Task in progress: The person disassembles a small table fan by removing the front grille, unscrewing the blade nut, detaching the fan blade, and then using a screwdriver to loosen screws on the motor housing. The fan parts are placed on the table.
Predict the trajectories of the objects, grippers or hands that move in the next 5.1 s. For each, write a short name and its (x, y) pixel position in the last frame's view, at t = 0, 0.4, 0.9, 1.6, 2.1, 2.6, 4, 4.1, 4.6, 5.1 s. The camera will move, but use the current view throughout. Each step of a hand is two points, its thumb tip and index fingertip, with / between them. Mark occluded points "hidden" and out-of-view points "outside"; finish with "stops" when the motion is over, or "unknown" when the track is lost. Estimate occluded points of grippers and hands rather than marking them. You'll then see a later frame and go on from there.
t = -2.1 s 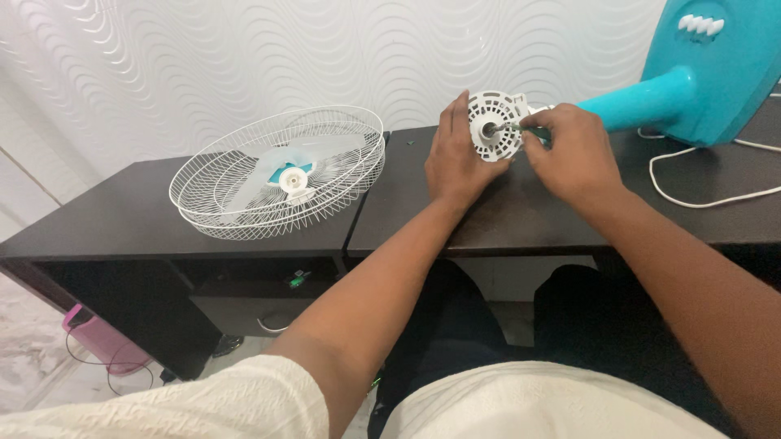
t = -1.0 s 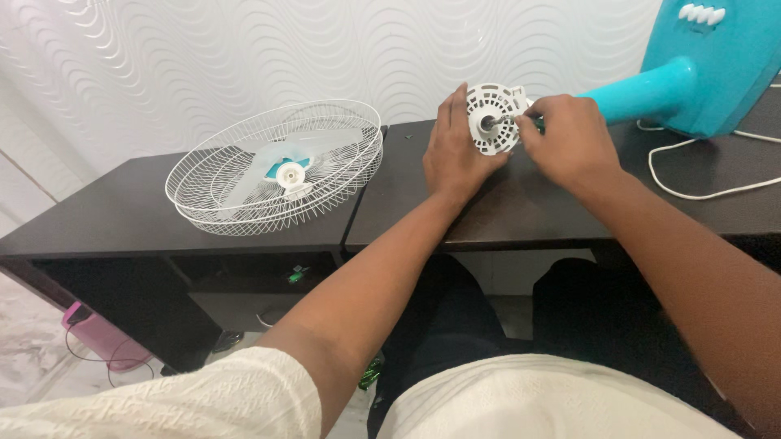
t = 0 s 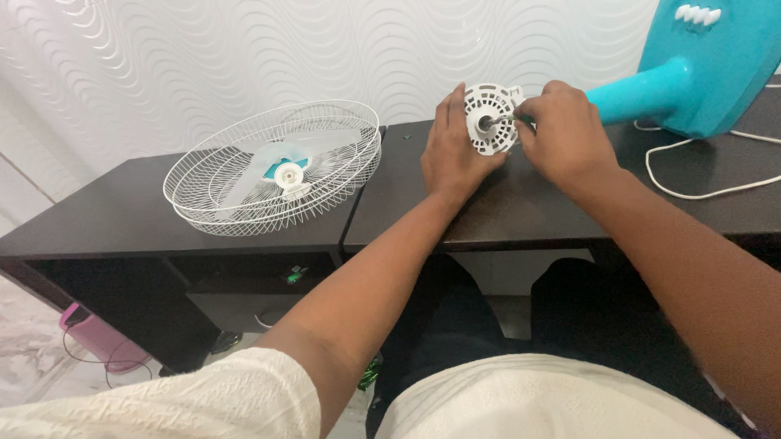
green-handled screwdriver: (524, 118) (523, 116) (525, 116) (532, 117) (513, 116) (505, 112) (521, 111) (536, 134) (536, 139) (539, 140)
right hand: (519, 125)/(519, 118) (513, 119)/(523, 118) (533, 132)/(515, 117) (520, 125)/(534, 115) (504, 125)/(509, 109) (504, 126)/(508, 110) (528, 120)/(532, 113) (531, 135)/(535, 131) (525, 140)/(534, 130) (525, 138)/(534, 128)

